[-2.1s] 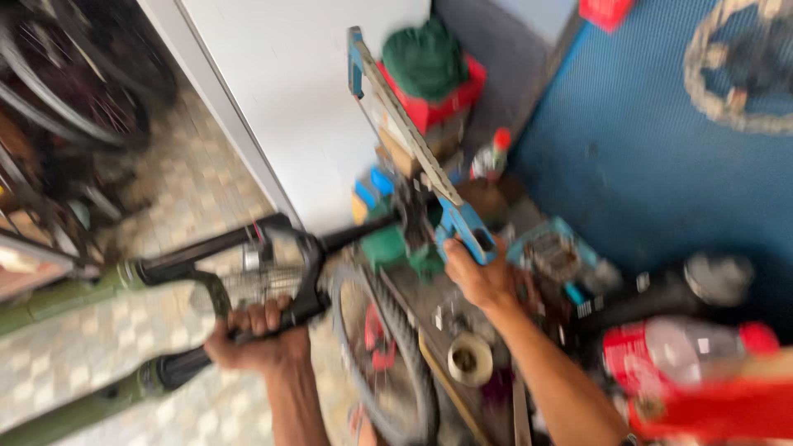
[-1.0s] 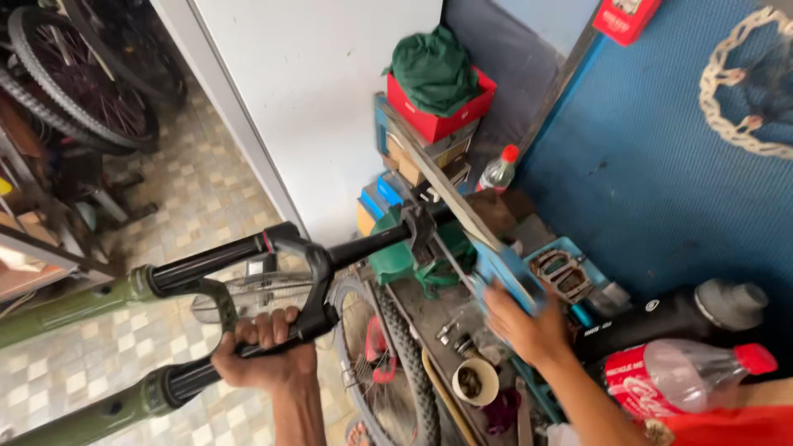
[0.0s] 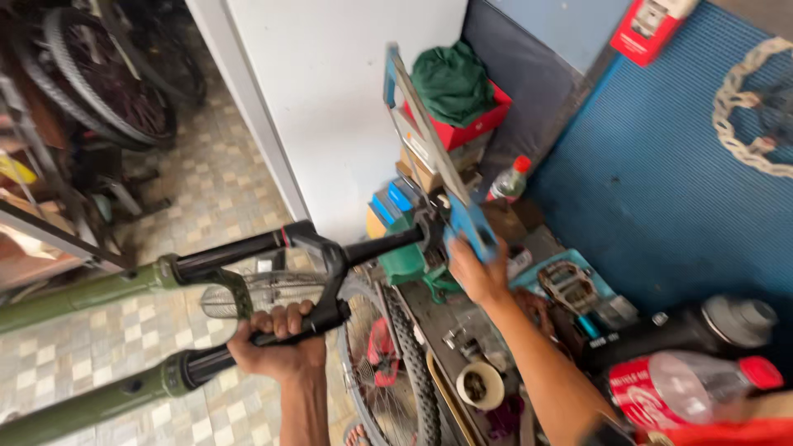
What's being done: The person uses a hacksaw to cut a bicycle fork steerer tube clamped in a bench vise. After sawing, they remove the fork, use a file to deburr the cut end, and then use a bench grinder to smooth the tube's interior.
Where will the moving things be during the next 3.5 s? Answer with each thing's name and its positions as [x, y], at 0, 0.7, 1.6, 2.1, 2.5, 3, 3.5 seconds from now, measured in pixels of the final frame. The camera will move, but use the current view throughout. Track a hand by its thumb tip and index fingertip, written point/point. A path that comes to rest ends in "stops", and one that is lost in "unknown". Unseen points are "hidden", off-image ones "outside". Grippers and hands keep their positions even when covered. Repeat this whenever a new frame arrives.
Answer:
hacksaw with blue handle: [436, 155] [464, 177] [472, 235] [449, 177] [463, 211] [460, 212] [458, 216]
green and black bicycle suspension fork: [238, 295] [254, 314] [238, 304] [244, 317] [239, 310] [224, 295] [234, 297]
left hand: [241, 325]/[263, 330] [247, 340]/[270, 346] [233, 333]/[252, 340] [240, 342]/[260, 350] [237, 337]/[258, 346] [222, 324]/[243, 331] [233, 324]/[250, 329]
right hand: [452, 245]/[466, 254] [475, 257]/[485, 270] [490, 323]/[495, 323] [469, 264]/[467, 264] [487, 300]/[485, 314] [495, 309]/[489, 308] [485, 312]/[482, 312]

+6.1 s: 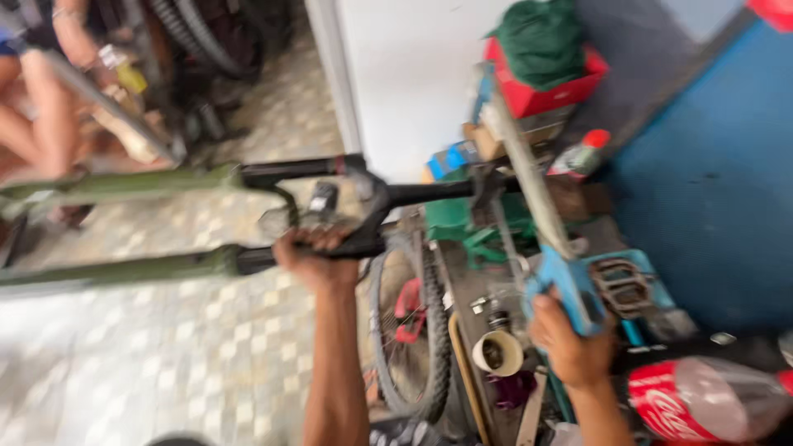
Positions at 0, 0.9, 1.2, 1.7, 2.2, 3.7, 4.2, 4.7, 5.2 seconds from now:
hacksaw with blue handle: [533, 198] [541, 198] [539, 199] [518, 123] [543, 178] [525, 114] [533, 134] [560, 191] [548, 170]
green and black bicycle suspension fork: [287, 213] [302, 217] [308, 218] [301, 224] [312, 211] [315, 209] [317, 198] [324, 206] [323, 196]
left hand: [286, 237]/[303, 244] [298, 239]/[312, 251] [299, 238]/[311, 251] [296, 242]/[310, 257] [307, 234]/[320, 247] [311, 231]/[326, 241] [312, 225]/[328, 237] stops
right hand: [531, 288]/[540, 289] [537, 304]/[545, 318] [533, 258]/[544, 283] [510, 230]/[513, 234] [551, 259]/[548, 270] [524, 206]/[525, 221] [529, 247]/[536, 253] [568, 282]/[573, 299] [557, 269]/[563, 275]

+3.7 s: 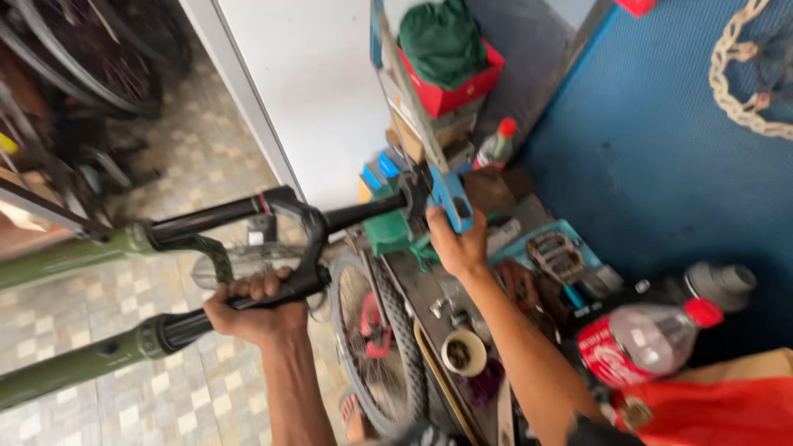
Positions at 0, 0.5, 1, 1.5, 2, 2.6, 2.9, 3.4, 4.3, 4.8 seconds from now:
hacksaw with blue handle: [418, 118] [430, 136] [467, 188] [453, 168] [423, 105] [457, 170] [423, 115] [452, 161] [464, 163] [444, 146]
green and black bicycle suspension fork: [221, 265] [221, 253] [232, 258] [228, 248] [224, 251] [215, 237] [224, 229] [230, 243] [224, 212] [240, 228]
left hand: [222, 291]/[242, 296] [222, 284]/[244, 291] [225, 279]/[246, 286] [225, 277]/[246, 285] [222, 274]/[242, 285] [221, 263]/[239, 271] [225, 265]/[243, 272] [223, 255]/[245, 262] [222, 244]/[242, 253] [229, 248]/[248, 257]
right hand: [440, 207]/[444, 221] [454, 246]/[462, 251] [494, 274]/[503, 289] [483, 262]/[490, 266] [436, 198]/[439, 202] [487, 255]/[481, 257] [450, 209]/[454, 229] [473, 250]/[473, 238] [484, 255]/[479, 254] [457, 221]/[461, 227]

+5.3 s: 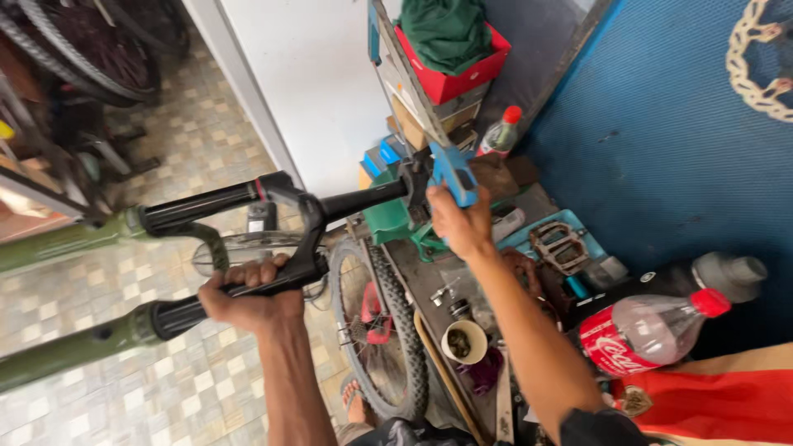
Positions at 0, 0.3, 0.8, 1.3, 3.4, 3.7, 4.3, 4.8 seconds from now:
hacksaw with blue handle: [419, 105] [467, 154] [423, 89] [415, 85] [398, 73] [440, 139] [413, 76] [422, 93]
green and black bicycle suspension fork: [217, 250] [216, 239] [209, 240] [206, 241] [194, 219] [206, 214] [210, 223] [201, 208]
left hand: [210, 274]/[230, 283] [205, 267]/[230, 272] [215, 266]/[235, 273] [208, 264]/[227, 274] [194, 249]/[218, 255] [198, 241]/[219, 249] stops
right hand: [451, 212]/[455, 221] [491, 234]/[485, 233] [458, 215]/[467, 220] [433, 194]/[438, 201] [417, 167]/[425, 186] [458, 211]/[461, 224] [428, 162]/[436, 179] [451, 205]/[456, 209]

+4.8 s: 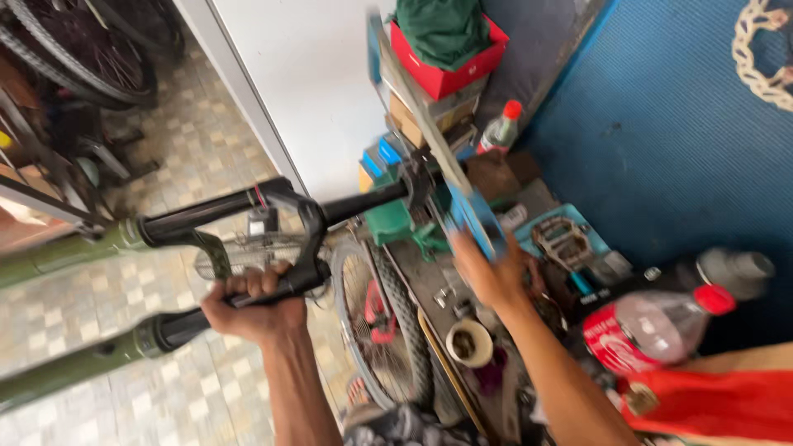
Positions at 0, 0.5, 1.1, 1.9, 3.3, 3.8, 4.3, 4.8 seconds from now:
hacksaw with blue handle: [434, 142] [465, 201] [445, 180] [411, 98] [418, 117] [425, 98] [444, 152] [434, 161]
green and black bicycle suspension fork: [217, 260] [221, 276] [216, 285] [212, 267] [199, 266] [218, 259] [226, 240] [212, 248]
left hand: [215, 294]/[236, 300] [219, 297]/[242, 303] [209, 307]/[233, 314] [186, 298]/[214, 312] [148, 337]/[195, 306] [192, 305]/[237, 304] [207, 280]/[241, 285] [191, 274]/[225, 276]
right hand: [465, 251]/[470, 256] [493, 290]/[491, 289] [463, 247]/[471, 253] [432, 230]/[448, 218] [450, 243]/[461, 215] [451, 202]/[446, 213] [476, 239]/[471, 246] [467, 245]/[466, 248]

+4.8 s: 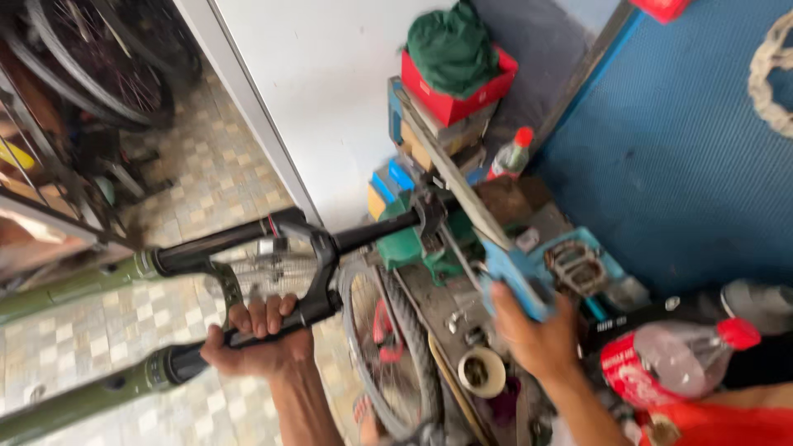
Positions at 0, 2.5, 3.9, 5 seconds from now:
hacksaw with blue handle: [465, 198] [415, 141] [427, 138] [405, 139]
green and black bicycle suspension fork: [229, 291] [222, 289] [210, 290] [207, 290]
left hand: [207, 321]/[242, 320] [201, 326]/[234, 327] [192, 328]/[227, 326] [193, 321]/[227, 324]
right hand: [500, 291]/[497, 293] [445, 234]/[457, 247] [467, 250]/[481, 265] [434, 208]/[435, 226]

